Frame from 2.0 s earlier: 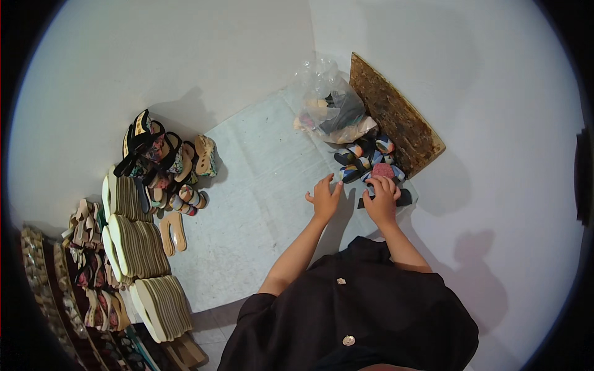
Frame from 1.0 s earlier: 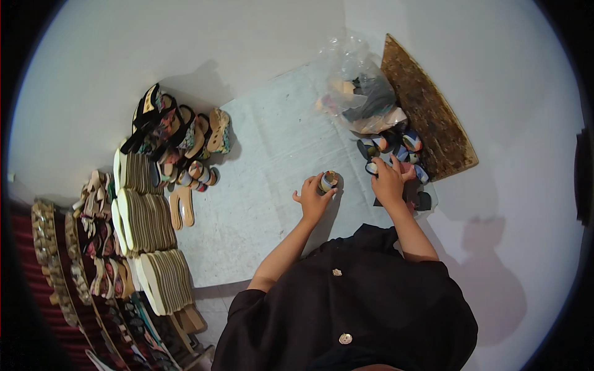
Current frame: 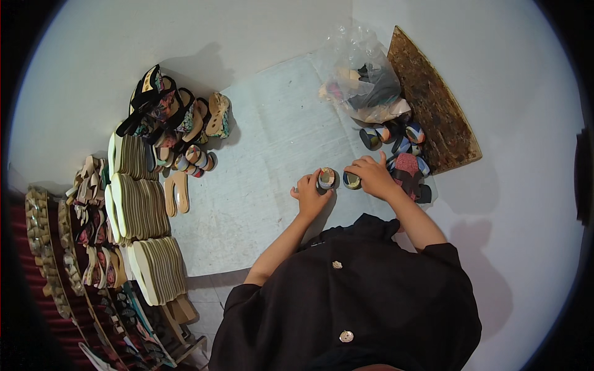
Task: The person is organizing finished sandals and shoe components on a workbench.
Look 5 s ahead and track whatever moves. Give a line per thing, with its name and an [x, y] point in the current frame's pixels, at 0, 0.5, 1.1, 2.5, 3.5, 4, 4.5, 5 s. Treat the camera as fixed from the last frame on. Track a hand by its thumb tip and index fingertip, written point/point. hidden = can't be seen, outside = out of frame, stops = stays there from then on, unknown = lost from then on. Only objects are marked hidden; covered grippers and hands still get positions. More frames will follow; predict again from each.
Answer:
multicolored block heel: [326, 178] [326, 183] [327, 182] [189, 184] [181, 156] [180, 156] [174, 160] [174, 160]
multicolored block heel: [352, 179] [349, 174] [349, 177] [202, 176] [188, 149] stops
left hand: [333, 194]/[319, 172] [336, 197]/[318, 176] [339, 192]/[317, 178] [204, 188]/[193, 183] [193, 155]/[186, 155] [194, 160]/[180, 157] [222, 192]/[212, 182] [286, 190]/[280, 182]
right hand: [364, 181]/[349, 169] [343, 184]/[357, 172] [344, 187]/[358, 172] [213, 183]/[221, 166] [195, 152]/[207, 139] [195, 159]/[207, 138] [252, 194]/[256, 174] [314, 201]/[320, 184]

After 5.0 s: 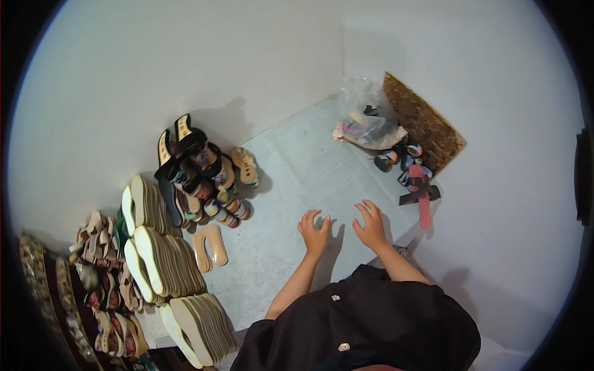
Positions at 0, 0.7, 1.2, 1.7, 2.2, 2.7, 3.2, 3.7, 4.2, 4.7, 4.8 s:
multicolored block heel: [383, 162] [383, 162] [381, 175] [384, 162] [384, 162] [380, 169] [369, 179] [357, 210] [353, 227] stops
multicolored block heel: hidden hidden hidden hidden hidden hidden hidden [377, 197] [373, 219] stops
clear plastic bag of scraps: [369, 121] [369, 121] [369, 121] [369, 119] [352, 107] [349, 110] stops
left hand: [329, 219]/[321, 214] [386, 176]/[379, 157] [383, 184]/[378, 167] [381, 156]/[390, 145] [364, 147]/[366, 138] [376, 185]/[368, 167] [365, 192]/[354, 180] [357, 222]/[342, 213] [358, 236]/[337, 226] [357, 242]/[341, 223] [358, 241]/[340, 224]
right hand: [356, 221]/[359, 205] [409, 176]/[413, 160] [407, 173]/[408, 159] [407, 174]/[407, 161] [406, 175]/[405, 161] [406, 173]/[408, 160] [403, 162]/[401, 148] [382, 205]/[378, 196] [370, 213]/[370, 209] [372, 216]/[373, 205] [374, 223]/[376, 205]

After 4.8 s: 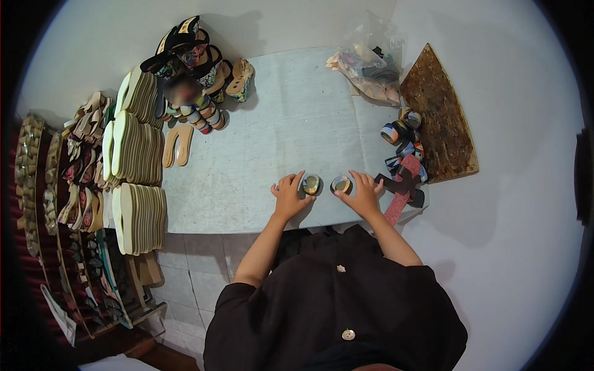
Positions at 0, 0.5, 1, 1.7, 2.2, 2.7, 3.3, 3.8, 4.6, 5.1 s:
multicolored block heel: [312, 185] [298, 184] [226, 186] [232, 192] [224, 189] [188, 158] [183, 136] [206, 142] stops
multicolored block heel: [342, 185] [320, 191] [265, 189] [254, 194] [247, 188] [229, 169] [217, 136] [222, 137] [218, 136] [218, 136]
left hand: [313, 201]/[304, 174] [302, 198]/[293, 175] [249, 193]/[227, 185] [250, 207]/[233, 195] [241, 201]/[230, 183] [204, 169]/[193, 156] [198, 143]/[188, 134] [220, 152]/[210, 141] [230, 159]/[228, 142] [276, 192]/[279, 175]
right hand: [338, 192]/[350, 174] [318, 203]/[324, 180] [270, 203]/[272, 180] [261, 208]/[262, 185] [251, 202]/[257, 180] [235, 181]/[241, 166] [222, 147]/[230, 132] [225, 148]/[233, 134] [242, 173]/[248, 156] [309, 190]/[320, 178]

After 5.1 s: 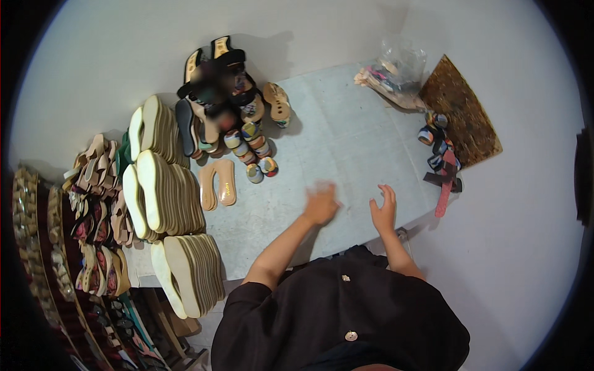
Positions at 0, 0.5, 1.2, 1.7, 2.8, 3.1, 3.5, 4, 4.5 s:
multicolored block heel: hidden hidden [435, 160] [427, 155] [389, 176] [368, 193] [348, 206] [345, 206] [271, 205]
multicolored block heel: hidden hidden hidden hidden [437, 169] [407, 189] [376, 204] [376, 205] [318, 197]
pink insole with dark crossed straps: [445, 184] [445, 184] [446, 178] [439, 181] [418, 176] stops
left hand: [341, 211]/[338, 194] [400, 256]/[410, 247] [424, 173]/[424, 157] [423, 162]/[424, 145] [381, 174]/[377, 164] [359, 189]/[357, 182] [338, 203]/[337, 197] [351, 218]/[335, 198] [285, 212]/[260, 199]
right hand: [374, 200]/[381, 187] [425, 217]/[434, 208] [440, 188]/[449, 175] [434, 187]/[445, 172] [432, 175]/[436, 165] [402, 190]/[402, 183] [374, 203]/[375, 197] [373, 217]/[379, 199] [320, 207]/[327, 190]

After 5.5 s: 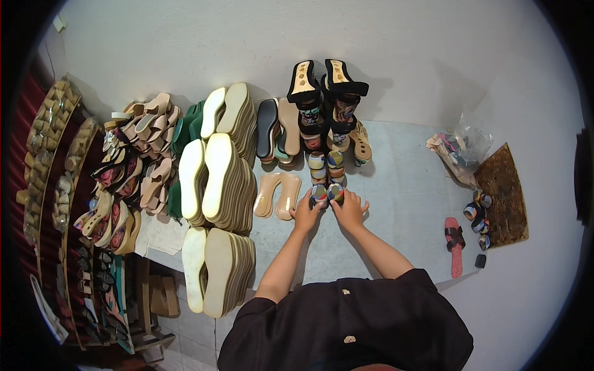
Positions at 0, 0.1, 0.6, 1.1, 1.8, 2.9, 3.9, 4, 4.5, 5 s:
multicolored block heel: [484, 241] [484, 241] [484, 241] [484, 241] [484, 241] [468, 248] [466, 243] [466, 242] [454, 239] [451, 249]
left hand: [323, 204]/[309, 189] [322, 204]/[308, 190] [322, 215]/[305, 200] [381, 243]/[382, 227] [444, 256]/[451, 245] [454, 242]/[457, 233] [455, 255]/[455, 235] [456, 251]/[457, 233] [446, 243]/[443, 230] [443, 248]/[442, 240]
right hand: [332, 204]/[345, 190] [331, 204]/[343, 191] [344, 219]/[359, 201] [412, 256]/[423, 248] [467, 265]/[480, 262] [458, 255]/[467, 246] [458, 248]/[460, 238] [456, 250]/[463, 238] [473, 247]/[474, 243] [478, 242]/[482, 238]

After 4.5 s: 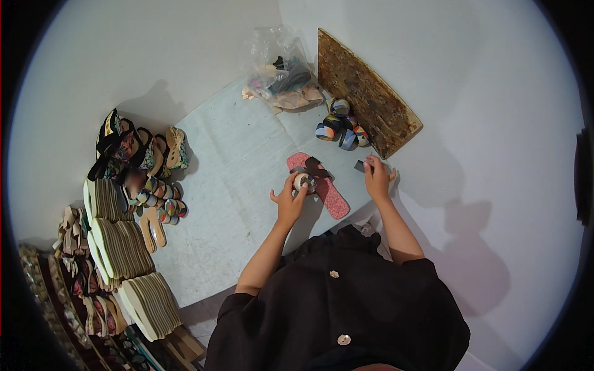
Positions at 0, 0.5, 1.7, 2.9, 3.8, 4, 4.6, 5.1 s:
multicolored block heel: [303, 183] [311, 194] [293, 203] [200, 254] [195, 252] [195, 252] [190, 252] [154, 216]
multicolored block heel: [348, 140] [348, 140] [317, 182] [226, 238] [215, 244] [211, 245] [206, 241] [168, 204]
left hand: [307, 187]/[298, 174] [310, 193]/[307, 183] [301, 216]/[287, 198] [208, 259]/[206, 237] [216, 260]/[199, 245] [216, 260]/[201, 242] [210, 254]/[195, 241] [171, 218]/[157, 211]
right hand: [364, 166]/[365, 161] [364, 158]/[368, 151] [319, 180]/[324, 173] [231, 229]/[237, 224] [231, 252]/[224, 233] [225, 253]/[219, 233] [215, 248]/[215, 229] [178, 212]/[179, 192]

